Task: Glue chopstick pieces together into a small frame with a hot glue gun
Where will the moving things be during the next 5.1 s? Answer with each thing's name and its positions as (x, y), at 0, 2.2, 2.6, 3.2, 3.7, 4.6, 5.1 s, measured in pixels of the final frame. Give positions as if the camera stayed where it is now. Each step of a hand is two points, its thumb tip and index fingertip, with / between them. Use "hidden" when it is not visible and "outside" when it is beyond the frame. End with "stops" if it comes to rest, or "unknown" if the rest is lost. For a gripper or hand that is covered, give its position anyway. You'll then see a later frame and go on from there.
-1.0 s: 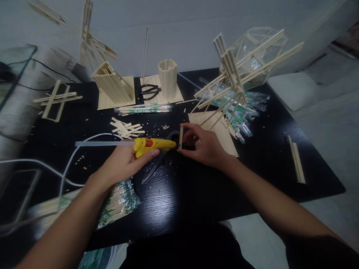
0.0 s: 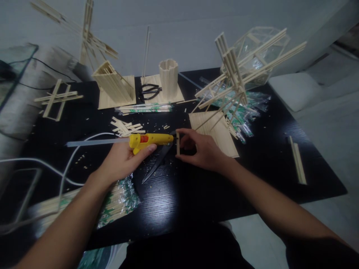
yellow hot glue gun: (146, 140) (148, 143) (147, 142) (144, 140) (147, 141) (125, 126) (117, 126)
glued chopstick piece assembly: (178, 143) (179, 142) (179, 143) (178, 146) (179, 144) (182, 137) (179, 140)
left hand: (154, 147)/(156, 142) (155, 150)/(153, 152) (154, 149)/(152, 149) (152, 147)/(152, 147) (154, 148)/(151, 151) (136, 131)/(137, 134) (118, 136)/(112, 129)
right hand: (179, 156)/(175, 133) (178, 156)/(177, 131) (179, 157)/(177, 133) (180, 156)/(175, 134) (180, 155)/(175, 133) (180, 150)/(180, 127) (177, 156)/(177, 129)

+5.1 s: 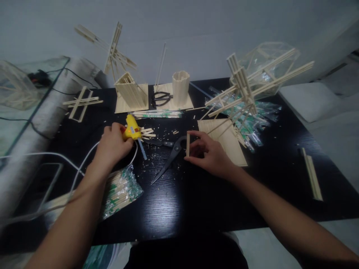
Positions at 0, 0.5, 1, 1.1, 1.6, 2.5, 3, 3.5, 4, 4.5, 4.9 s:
glued chopstick piece assembly: (188, 145) (184, 149) (178, 158) (178, 159) (177, 145) (177, 145) (176, 148) (175, 150) (173, 153) (173, 155) (172, 152)
left hand: (131, 138)/(126, 131) (139, 134)/(140, 131) (172, 148)/(170, 150) (173, 148)/(171, 151) (166, 143)/(164, 146) (166, 143)/(164, 146) (172, 153)/(171, 143) (170, 152)/(172, 149) (174, 157)/(177, 151) (173, 159)/(177, 154) (173, 156)/(175, 152)
right hand: (185, 160)/(187, 135) (183, 166)/(180, 137) (181, 175)/(171, 145) (182, 175)/(170, 146) (184, 154)/(184, 148) (187, 148)/(187, 151) (187, 150)/(187, 153) (185, 152)/(186, 155) (182, 155)/(184, 158) (181, 156)/(182, 159) (182, 159)/(181, 149)

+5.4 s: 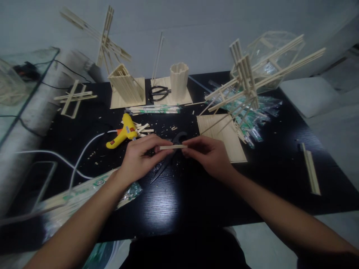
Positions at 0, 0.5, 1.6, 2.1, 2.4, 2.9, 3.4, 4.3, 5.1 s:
glued chopstick piece assembly: (173, 147) (177, 149) (176, 156) (178, 157) stops
left hand: (172, 151)/(172, 146) (176, 160)/(176, 148) (180, 174)/(181, 141) (178, 175)/(181, 142) (178, 175)/(181, 144) stops
right hand: (182, 152)/(183, 146) (185, 146)/(184, 139) (177, 155)/(178, 145) (179, 153)/(178, 152) stops

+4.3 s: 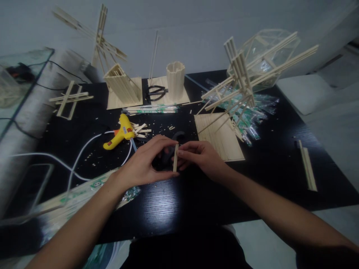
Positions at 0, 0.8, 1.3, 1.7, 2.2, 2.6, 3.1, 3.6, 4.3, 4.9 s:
left hand: (176, 174)/(178, 145) (176, 173)/(177, 145) (177, 174)/(177, 145) (178, 176)/(178, 144) (174, 159)/(174, 158) (171, 152)/(170, 153) (174, 157)/(171, 159) (173, 157)/(171, 159) (170, 152)/(170, 155) (164, 148)/(171, 147)
right hand: (176, 154)/(176, 154) (176, 154)/(175, 155) (177, 152)/(174, 153) (174, 158)/(174, 159) (171, 164)/(170, 165) (170, 165)/(170, 165) (171, 164)/(170, 164) (171, 165)/(170, 165) (172, 164)/(171, 165) (174, 160)/(172, 158)

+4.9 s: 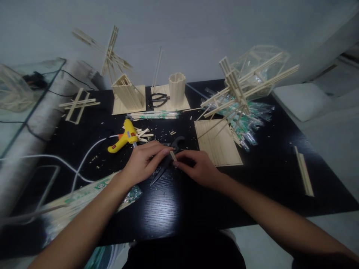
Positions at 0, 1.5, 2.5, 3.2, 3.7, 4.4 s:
yellow hot glue gun: (127, 135) (127, 135) (127, 135) (123, 123) (126, 120) (156, 137)
glued chopstick piece assembly: (173, 157) (184, 146) (183, 150) (183, 149) (182, 150) (178, 160)
large black scissors: (169, 158) (175, 127) (181, 128) stops
short chopstick piece: hidden hidden hidden hidden (148, 144) (174, 161)
left hand: (166, 151)/(172, 151) (163, 135)/(163, 136) (122, 148)/(121, 136) (137, 132)/(127, 130) (150, 132)/(139, 130) (176, 152)/(165, 146)
right hand: (174, 163)/(172, 161) (181, 151)/(181, 137) (180, 152)/(180, 140) (181, 152)/(181, 140) (180, 152)/(181, 139) (174, 165)/(176, 156)

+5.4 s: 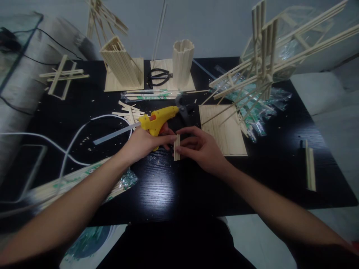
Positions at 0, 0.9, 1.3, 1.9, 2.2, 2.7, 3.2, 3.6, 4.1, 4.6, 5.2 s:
yellow hot glue gun: (157, 121) (158, 122) (158, 122) (145, 113) (111, 99) (119, 104) (124, 105) (153, 122) stops
short chopstick piece: hidden hidden hidden hidden hidden hidden (145, 119) (171, 139) (175, 142) stops
left hand: (178, 140)/(167, 134) (178, 140)/(167, 135) (178, 139)/(167, 135) (167, 126)/(158, 123) (128, 111)/(122, 112) (132, 117)/(124, 113) (146, 119)/(137, 116) (173, 139)/(162, 134) (175, 142)/(165, 139) (175, 140)/(164, 137) (177, 144)/(166, 136)

